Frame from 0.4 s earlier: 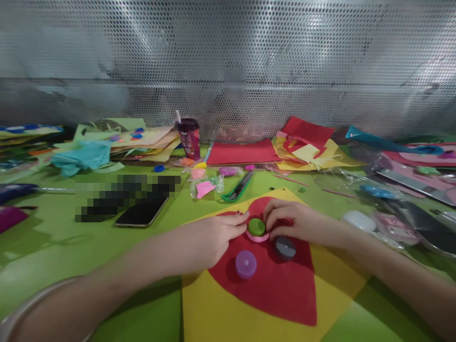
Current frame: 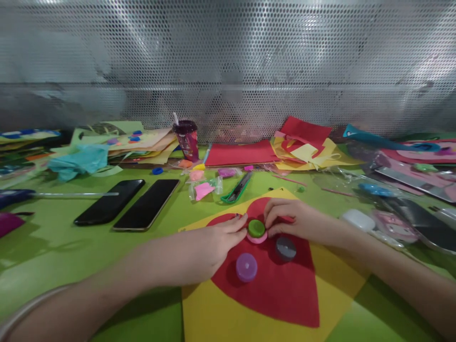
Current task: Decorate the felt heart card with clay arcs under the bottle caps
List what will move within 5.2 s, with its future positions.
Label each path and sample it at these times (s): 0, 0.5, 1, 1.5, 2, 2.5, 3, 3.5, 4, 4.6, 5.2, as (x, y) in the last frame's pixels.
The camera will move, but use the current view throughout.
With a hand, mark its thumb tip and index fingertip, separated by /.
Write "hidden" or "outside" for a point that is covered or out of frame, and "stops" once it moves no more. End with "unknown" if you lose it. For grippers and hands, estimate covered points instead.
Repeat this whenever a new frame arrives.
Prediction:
yellow felt card with red heart: (268, 274) (268, 274) (268, 274) (268, 274) (262, 271) (256, 280) (255, 284) stops
pink clay arc: (256, 240) (255, 241) (255, 241) (256, 241) (255, 239) (256, 247) (257, 245) (251, 250) stops
left hand: (223, 249)/(248, 236) (207, 261)/(247, 235) (214, 248)/(248, 230) (203, 230)/(252, 244) (217, 223)/(258, 240) (231, 236)/(257, 253) (245, 243)/(262, 246) (223, 230)/(259, 242) (237, 236)/(258, 247) (249, 236)/(263, 246) (250, 234)/(268, 240)
right hand: (265, 232)/(267, 233) (265, 235)/(266, 234) (265, 215)/(266, 227) (265, 212)/(267, 226) (266, 200)/(257, 203) (272, 199)/(256, 203) (268, 202)/(257, 203) (269, 241)/(264, 237) (263, 240)/(261, 243) (269, 222)/(259, 226) (271, 217)/(258, 220)

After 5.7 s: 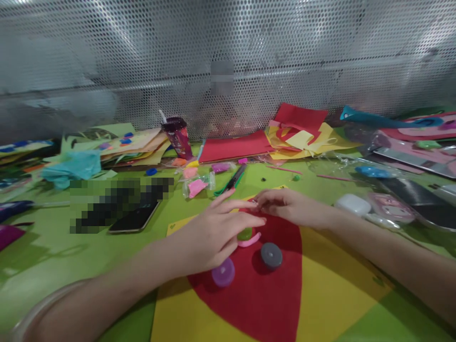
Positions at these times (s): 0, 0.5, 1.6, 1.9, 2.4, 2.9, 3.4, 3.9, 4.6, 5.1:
small bag of bright pink clay: (197, 187) (195, 188) (239, 201) (246, 180) (262, 164) stops
left hand: (235, 228)/(262, 225) (205, 180)/(198, 165) (241, 208)/(243, 188) (211, 207)/(228, 189) (200, 248)/(233, 239) (206, 252)/(236, 240) (195, 250)/(232, 238) (205, 252)/(234, 241) (205, 250)/(235, 240) (206, 236)/(237, 242)
right hand: (262, 209)/(252, 213) (256, 208)/(252, 211) (254, 197)/(259, 205) (260, 172)/(264, 182) (269, 172)/(270, 163) (270, 178)/(269, 169) (270, 181)/(265, 173) (268, 184)/(261, 178) (265, 186)/(259, 182) (265, 187)/(259, 181)

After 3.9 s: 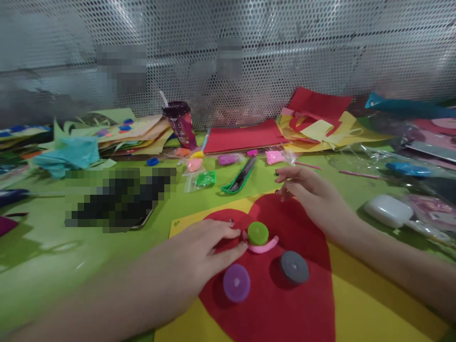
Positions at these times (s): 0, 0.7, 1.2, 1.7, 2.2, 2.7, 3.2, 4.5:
left hand: (214, 259)/(248, 246) (214, 256)/(249, 245) (214, 238)/(251, 248) (215, 239)/(254, 251) (222, 238)/(266, 250) (245, 244)/(274, 248) (257, 243)/(278, 241) (209, 215)/(241, 212)
right hand: (287, 181)/(278, 173) (284, 183)/(276, 178) (284, 184)/(276, 177) (285, 185)/(274, 179) (284, 186)/(273, 179) (283, 187)/(271, 180) (283, 187)/(271, 181) (283, 182)/(275, 172)

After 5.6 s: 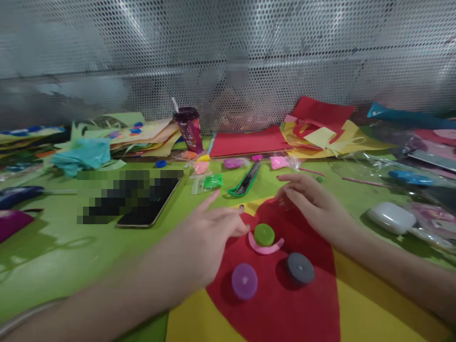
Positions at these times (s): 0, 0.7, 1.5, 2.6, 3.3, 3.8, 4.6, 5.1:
small bag of salmon clay: (201, 168) (200, 166) (201, 163) (259, 183) (277, 192) (265, 221) (270, 237) (267, 224)
left hand: (219, 226)/(243, 231) (200, 172)/(199, 168) (203, 178)/(201, 172) (268, 198)/(265, 200) (257, 202)/(255, 208) (279, 234)/(280, 205) (292, 257)/(296, 191) (281, 232)/(270, 201)
right hand: (286, 189)/(278, 180) (287, 191)/(278, 182) (290, 193)/(279, 187) (274, 209)/(269, 201) (286, 209)/(292, 228) (289, 222)/(300, 236) (275, 227)/(262, 236) (294, 218)/(275, 219)

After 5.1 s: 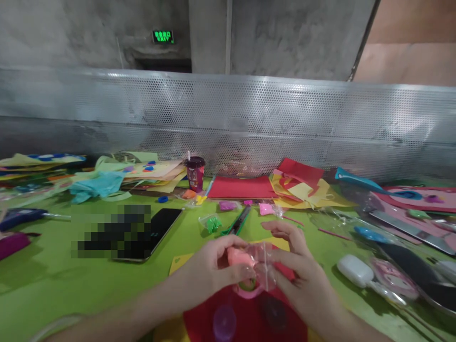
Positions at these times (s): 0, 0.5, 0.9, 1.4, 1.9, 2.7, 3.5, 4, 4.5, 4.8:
small bag of salmon clay: (247, 262) (242, 263) (242, 259) (242, 260) (241, 263) (230, 250) (226, 270) (227, 277) (228, 272) (226, 266)
small lump of salmon clay: hidden hidden hidden hidden (263, 277) (269, 270) (270, 281) (273, 274) (274, 266) (268, 267)
left hand: (255, 268)/(250, 243) (258, 271)/(249, 262) (256, 261)/(245, 258) (259, 262)/(246, 258) (259, 267)/(252, 261) (245, 245)/(240, 241) (243, 244)/(237, 254) (244, 249)/(242, 254) (241, 244)/(237, 250) (238, 241)/(237, 245)
right hand: (266, 257)/(251, 257) (267, 259)/(245, 259) (268, 256)/(253, 256) (273, 255)/(259, 261) (270, 264)/(253, 271) (259, 267)/(253, 281) (261, 280)/(257, 294) (264, 272)/(258, 287) (264, 260)/(254, 241) (255, 260)/(252, 257)

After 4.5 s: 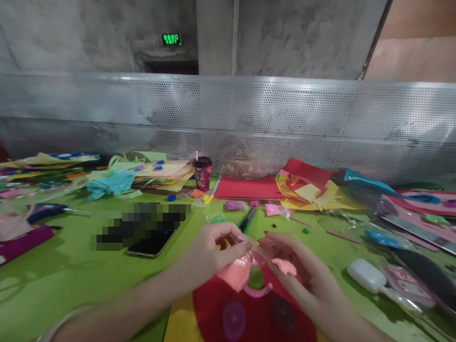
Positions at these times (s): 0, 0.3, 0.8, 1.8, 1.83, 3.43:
small bag of salmon clay: (237, 271) (235, 265) (243, 271) (224, 243) (224, 243) hidden
small lump of salmon clay: (284, 267) (277, 268) (280, 255) (282, 240) (282, 240) hidden
left hand: (250, 244)/(246, 250) (247, 241)/(246, 245) (247, 239)/(241, 248) (231, 218)/(228, 223) (231, 217)/(228, 223) (241, 175)/(248, 176)
right hand: (273, 261)/(263, 242) (264, 260)/(260, 257) (268, 251)/(260, 246) (274, 235)/(265, 233) (274, 235)/(265, 234) (245, 179)/(246, 169)

